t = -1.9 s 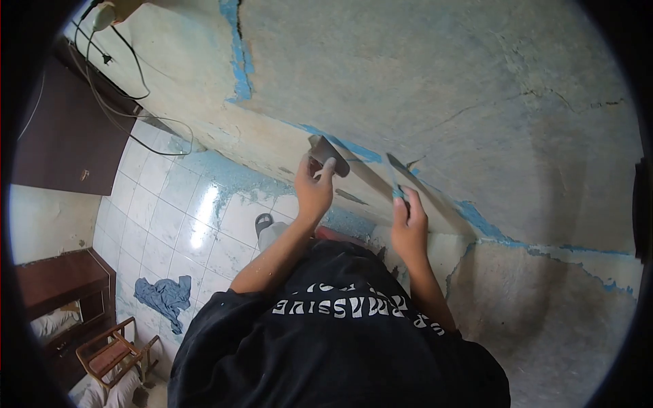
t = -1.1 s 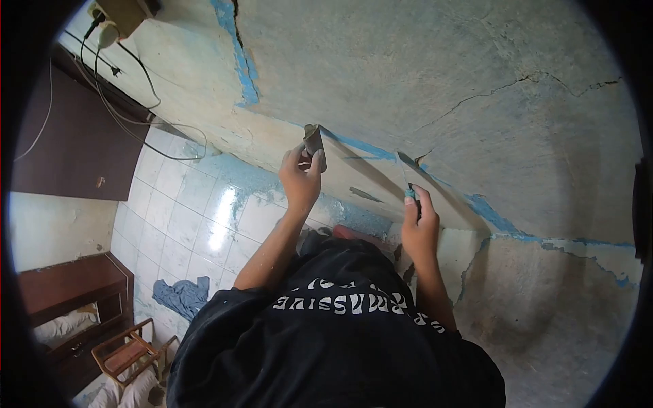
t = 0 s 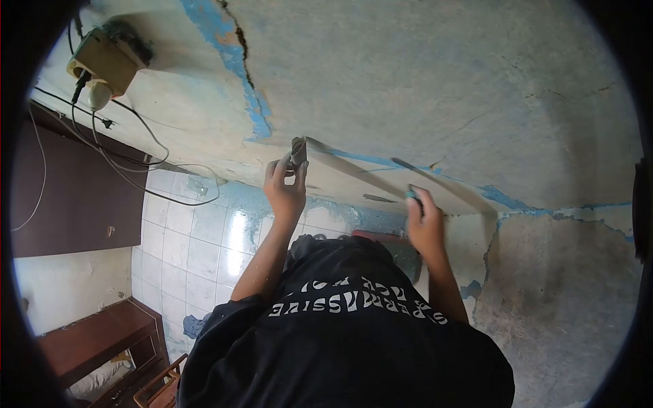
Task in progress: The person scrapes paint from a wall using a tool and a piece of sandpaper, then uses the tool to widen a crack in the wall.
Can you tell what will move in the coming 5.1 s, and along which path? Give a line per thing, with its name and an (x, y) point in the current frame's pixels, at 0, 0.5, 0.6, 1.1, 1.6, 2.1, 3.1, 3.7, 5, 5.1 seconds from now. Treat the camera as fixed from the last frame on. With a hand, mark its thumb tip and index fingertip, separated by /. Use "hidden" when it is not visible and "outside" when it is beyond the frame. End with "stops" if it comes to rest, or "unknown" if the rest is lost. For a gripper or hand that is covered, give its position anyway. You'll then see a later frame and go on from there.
folded dark sandpaper: (298, 152) (286, 149) stops
paint scraper with teal and black handle: (410, 190) (402, 190) (395, 190) (413, 192) (413, 193) (407, 188) (404, 187) (356, 177) (363, 181) (354, 182)
left hand: (303, 166)/(293, 154) (289, 162)/(280, 150) (292, 162)/(282, 150) (292, 158)/(283, 148) (294, 156)/(286, 146) (284, 155)/(277, 145) stops
right hand: (410, 201)/(410, 190) (400, 199)/(402, 188) (396, 202)/(398, 191) (413, 202)/(414, 189) (414, 202)/(415, 190) (409, 196)/(410, 184) (404, 196)/(405, 184) (357, 189)/(357, 177) (362, 192)/(364, 178) (354, 192)/(356, 179)

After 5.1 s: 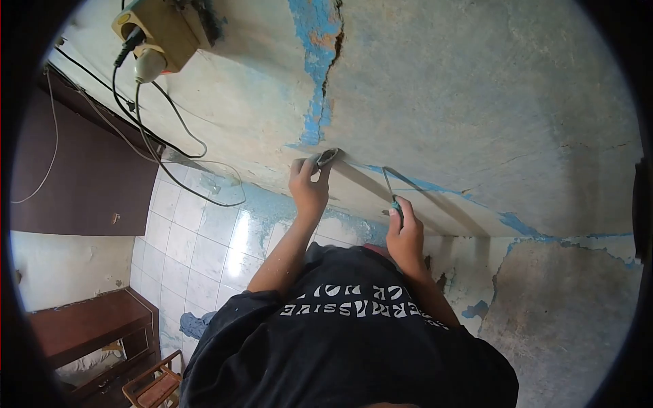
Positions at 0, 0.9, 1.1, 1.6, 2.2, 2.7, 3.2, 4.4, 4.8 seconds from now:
folded dark sandpaper: (325, 158) (325, 157) (324, 157) (326, 157) (326, 158) (329, 160) (343, 171) (374, 190) (330, 166)
paint scraper with teal and black handle: (394, 200) (398, 198) (407, 202) (398, 199) (397, 200) (389, 195) (405, 202) (449, 217) (410, 200)
left hand: (326, 164)/(318, 154) (328, 163)/(321, 153) (326, 163)/(319, 153) (328, 164)/(320, 154) (330, 163)/(321, 154) (331, 167)/(320, 159) (344, 180)/(335, 169) (381, 201)/(372, 200) (334, 173)/(323, 164)
right hand: (394, 210)/(396, 197) (398, 208)/(400, 195) (408, 209)/(409, 196) (399, 208)/(400, 196) (399, 209)/(402, 197) (389, 202)/(391, 190) (407, 211)/(407, 198) (451, 230)/(447, 218) (414, 209)/(412, 195)

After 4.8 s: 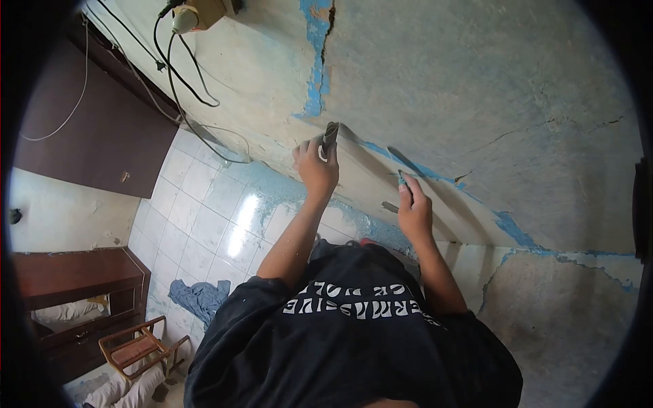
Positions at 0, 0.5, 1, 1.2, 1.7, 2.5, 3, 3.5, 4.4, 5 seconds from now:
paint scraper with teal and black handle: (401, 178) (387, 173) (388, 178) (388, 178) (402, 183) (413, 189) (389, 171) (394, 176) (399, 180) (392, 177)
left hand: (332, 145)/(323, 135) (326, 139)/(320, 130) (320, 137)/(315, 128) (321, 137)/(315, 129) (321, 138)/(315, 130) (333, 146)/(328, 136) (325, 146)/(319, 134) (321, 138)/(317, 129) stops
right hand: (404, 187)/(404, 175) (387, 179)/(388, 168) (389, 187)/(392, 176) (387, 186)/(391, 176) (399, 190)/(403, 180) (413, 197)/(416, 187) (390, 181)/(393, 171) (390, 182)/(392, 171) (398, 187)/(401, 176) (392, 185)/(395, 175)

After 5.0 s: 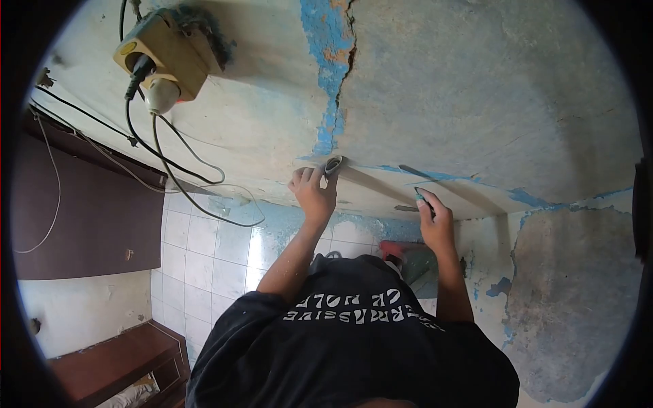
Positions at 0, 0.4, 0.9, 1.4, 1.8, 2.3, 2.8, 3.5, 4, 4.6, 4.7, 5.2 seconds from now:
paint scraper with teal and black handle: (417, 194) (395, 188) (403, 192) (380, 188) (402, 193) (405, 191) (417, 194) (395, 188) (403, 191) (399, 191) (393, 192) (386, 188)
right hand: (420, 202)/(418, 191) (398, 196)/(398, 186) (406, 200)/(404, 187) (391, 198)/(391, 187) (407, 204)/(406, 192) (411, 197)/(410, 186) (412, 203)/(412, 192) (399, 196)/(398, 185) (404, 199)/(404, 187) (399, 197)/(399, 186) (397, 197)/(397, 187) (392, 197)/(392, 187)

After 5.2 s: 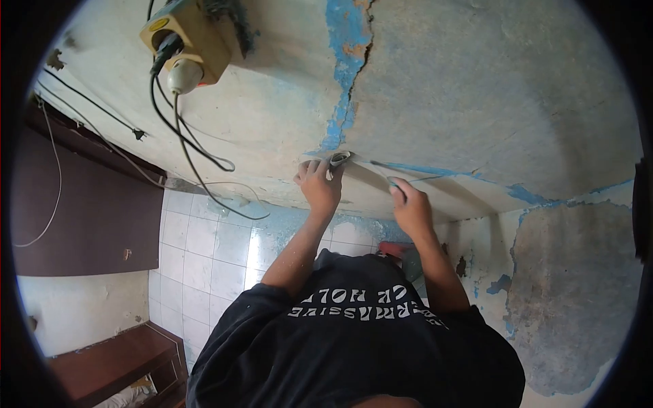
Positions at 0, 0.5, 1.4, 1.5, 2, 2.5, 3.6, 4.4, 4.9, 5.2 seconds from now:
folded dark sandpaper: (339, 159) (338, 159) (339, 159) (339, 158) (340, 159) (339, 159) (324, 161) (318, 161) (318, 161) (319, 166)
paint scraper with teal and black handle: (391, 183) (398, 184) (396, 185) (395, 184) (390, 183) (395, 184) (381, 186) (388, 190) (406, 189) (395, 187)
left hand: (340, 168)/(332, 164) (341, 167)/(331, 162) (343, 167)/(332, 166) (342, 164)/(331, 163) (342, 167)/(332, 163) (342, 166)/(330, 164) (325, 166)/(318, 158) (321, 166)/(313, 159) (325, 167)/(316, 162) (325, 170)/(316, 165)
right hand: (397, 192)/(397, 182) (399, 188)/(398, 178) (402, 191)/(402, 180) (398, 192)/(398, 181) (394, 191)/(394, 181) (398, 190)/(398, 183) (382, 191)/(383, 182) (390, 197)/(390, 186) (407, 196)/(405, 187) (400, 193)/(399, 183)

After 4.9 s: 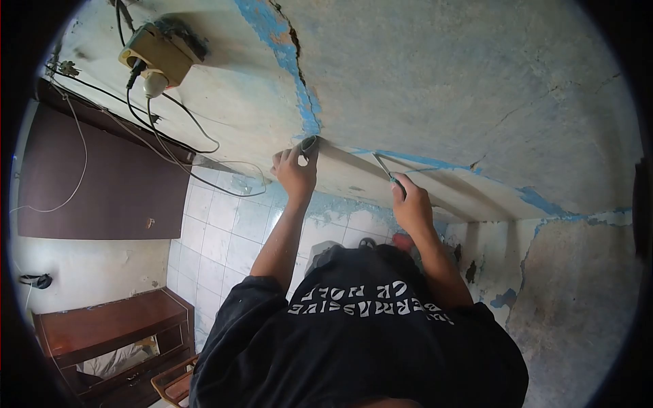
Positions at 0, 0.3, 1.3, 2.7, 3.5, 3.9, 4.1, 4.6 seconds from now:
paint scraper with teal and black handle: (393, 178) (382, 176) (394, 173) (390, 178) (380, 179) (371, 175) stops
right hand: (393, 186)/(394, 176) (385, 182)/(386, 172) (395, 179)/(400, 169) (390, 181)/(393, 173) (380, 181)/(384, 174) (368, 181)/(372, 172) stops

